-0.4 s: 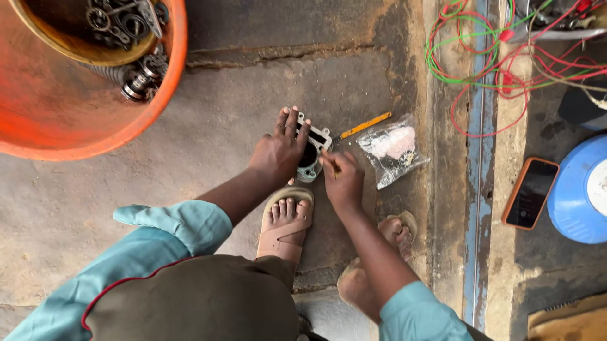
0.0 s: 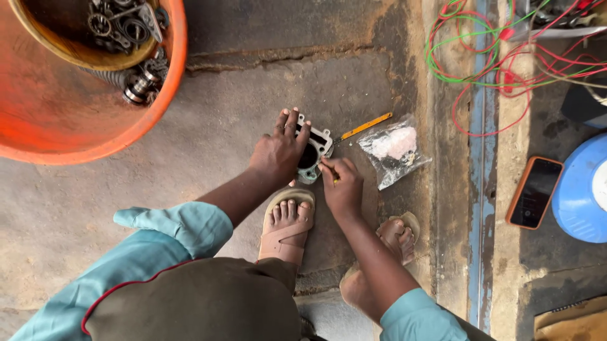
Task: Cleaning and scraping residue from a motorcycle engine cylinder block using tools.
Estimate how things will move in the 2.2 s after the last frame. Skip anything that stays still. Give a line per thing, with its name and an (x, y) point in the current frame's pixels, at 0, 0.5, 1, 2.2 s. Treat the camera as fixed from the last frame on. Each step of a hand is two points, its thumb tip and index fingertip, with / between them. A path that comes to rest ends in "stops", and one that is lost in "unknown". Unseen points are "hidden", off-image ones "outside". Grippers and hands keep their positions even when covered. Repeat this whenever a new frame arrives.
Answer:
thin yellow scraper blade: (334, 177) (342, 160) (333, 170) (332, 181)
left hand: (292, 177)/(306, 120) (308, 177)/(299, 114) (298, 174)/(301, 116) (297, 179)/(302, 117)
right hand: (322, 163)/(324, 158) (331, 149)/(333, 144) (323, 159)/(325, 151) (324, 166)/(324, 159)

